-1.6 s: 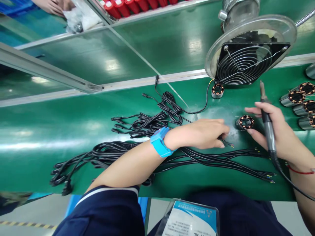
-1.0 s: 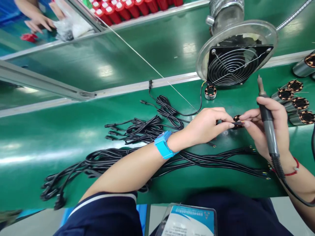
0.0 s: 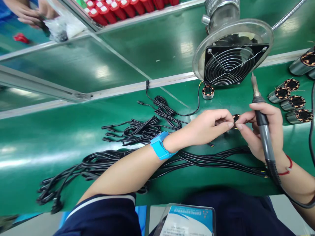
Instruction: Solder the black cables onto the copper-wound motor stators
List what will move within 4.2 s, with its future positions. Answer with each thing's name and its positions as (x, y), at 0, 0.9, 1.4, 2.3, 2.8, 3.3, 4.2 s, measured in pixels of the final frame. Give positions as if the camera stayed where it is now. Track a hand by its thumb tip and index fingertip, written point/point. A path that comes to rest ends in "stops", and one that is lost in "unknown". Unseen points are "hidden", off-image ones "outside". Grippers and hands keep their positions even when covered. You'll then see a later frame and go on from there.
soldering iron: (263, 126) (275, 141) (264, 152) (270, 133) (245, 124) (245, 123) (248, 121)
thin silver solder wire: (143, 77) (133, 78) (138, 82) (140, 82) (138, 77) (136, 76) (142, 72)
left hand: (233, 125)/(233, 129) (218, 121)/(220, 124) (218, 120)/(220, 124) (219, 119)/(221, 122) (220, 118)/(221, 122) (220, 117)/(219, 118) (218, 119)/(221, 122)
right hand: (235, 128)/(248, 106) (254, 140)/(260, 126) (245, 147)/(245, 140) (248, 133)/(254, 107) (230, 121)/(230, 103) (229, 124)/(232, 105) (231, 120)/(235, 103)

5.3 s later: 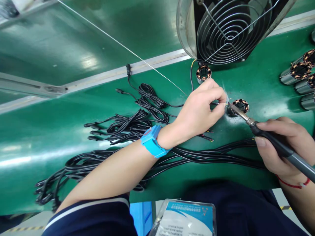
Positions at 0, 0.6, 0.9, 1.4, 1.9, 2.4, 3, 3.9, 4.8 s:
soldering iron: (279, 146) (279, 145) (279, 139) (283, 122) (254, 110) (255, 112) (282, 133) (273, 140) (272, 144)
thin silver solder wire: (130, 52) (140, 51) (140, 50) (138, 47) (143, 56) (117, 62) (120, 56) (134, 62) (132, 63)
left hand: (220, 101)/(222, 109) (220, 100)/(224, 107) (219, 100)/(224, 106) (220, 99)/(224, 105) (218, 102)/(221, 108) (219, 104)/(223, 110) (215, 103)/(217, 108) (213, 105)/(216, 111) (214, 105)/(215, 111)
right hand: (253, 138)/(253, 128) (252, 137)/(253, 125) (253, 133)/(265, 113) (248, 114)/(250, 90) (233, 109)/(237, 87) (233, 113)/(238, 90) (258, 131)/(266, 109) (256, 140)/(255, 131) (250, 140)/(248, 134)

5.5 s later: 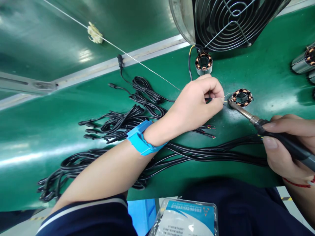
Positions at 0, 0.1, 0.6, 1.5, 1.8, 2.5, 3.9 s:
soldering iron: (285, 141) (285, 141) (287, 141) (254, 102) (260, 101) (268, 110) (280, 152)
thin silver solder wire: (118, 49) (118, 50) (118, 50) (92, 37) (87, 38) (105, 13) (114, 48)
left hand: (215, 100)/(217, 106) (216, 100)/(218, 106) (215, 99)/(218, 105) (217, 98)/(221, 103) (221, 94)/(223, 100) (222, 99)/(226, 107) (218, 103)/(221, 110)
right hand: (260, 137)/(259, 131) (261, 138)/(260, 131) (262, 136)/(258, 132) (236, 100)/(237, 75) (236, 104)/(243, 75) (234, 106)/(248, 74) (253, 143)/(253, 137)

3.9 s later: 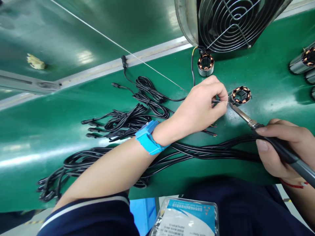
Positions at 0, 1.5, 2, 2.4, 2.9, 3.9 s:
soldering iron: (280, 147) (256, 105) (256, 111) (263, 103) (255, 107) (252, 107)
copper-wound motor stator: (240, 96) (239, 96) (239, 98) (242, 96) (241, 108) (240, 107)
thin silver solder wire: (123, 49) (113, 41) hidden hidden hidden hidden
left hand: (220, 101)/(223, 108) (220, 100)/(224, 106) (222, 101)/(225, 105) (225, 103)/(231, 97) (226, 98)/(222, 101) (233, 105)/(227, 110)
right hand: (254, 139)/(254, 134) (235, 107)/(235, 83) (238, 107)/(235, 90) (241, 106)/(245, 81) (237, 107)/(236, 83) (233, 108)/(233, 87)

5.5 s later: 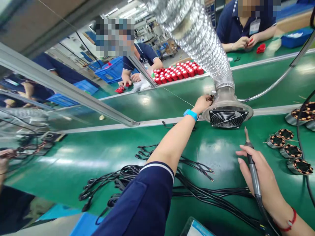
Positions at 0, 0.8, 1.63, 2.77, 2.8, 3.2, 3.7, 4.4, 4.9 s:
soldering iron: (253, 167) (256, 168) (245, 176) outside outside (277, 161) (268, 166) (271, 166) (266, 165)
copper-wound motor stator: (211, 100) (160, 123) stops
copper-wound motor stator: (212, 97) (160, 120) stops
copper-wound motor stator: (276, 142) (276, 142) (276, 142) (276, 142) (276, 142) (259, 148) (243, 157) stops
bundled black cable: hidden (176, 115) (153, 120) stops
bundled black cable: hidden (177, 112) (150, 116) stops
thin silver solder wire: (180, 98) (143, 106) (153, 124) stops
left hand: (214, 101)/(214, 97) (177, 111)/(176, 106) (224, 167)/(216, 173) (215, 169)/(215, 171) (216, 170)/(216, 171) (187, 147)/(190, 142) (178, 154)/(181, 150) (175, 156)/(174, 157) (180, 150)/(183, 148)
right hand: (240, 160)/(239, 147) (242, 160)/(242, 147) (231, 170)/(230, 155) unknown

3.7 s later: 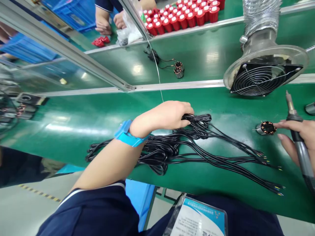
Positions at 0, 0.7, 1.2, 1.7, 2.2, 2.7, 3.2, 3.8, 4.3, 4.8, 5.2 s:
soldering iron: (298, 138) (303, 137) (293, 137) (274, 135) (280, 132) (276, 133) (271, 137) stops
copper-wound motor stator: (266, 128) (266, 128) (266, 128) (260, 128) (267, 126) (262, 127) (258, 129) stops
thin silver solder wire: (158, 75) (158, 75) (158, 75) (195, 73) (193, 78) (195, 80) (206, 76) (209, 74) (196, 81) (216, 67) (214, 71)
left hand: (189, 122)/(190, 118) (186, 123)/(183, 124) (188, 119)/(190, 118) (242, 122)/(238, 124) (242, 133)/(241, 137) (245, 128)/(246, 131) (246, 122)/(249, 121) (241, 115)/(239, 118) (241, 126)/(241, 129) (242, 127)/(239, 130) (241, 125)/(238, 128)
right hand: (278, 138)/(276, 125) (282, 135)/(281, 123) (272, 134)/(277, 119) (256, 133)/(262, 115) (263, 132)/(267, 116) (259, 132)/(263, 117) (256, 135)/(259, 121) stops

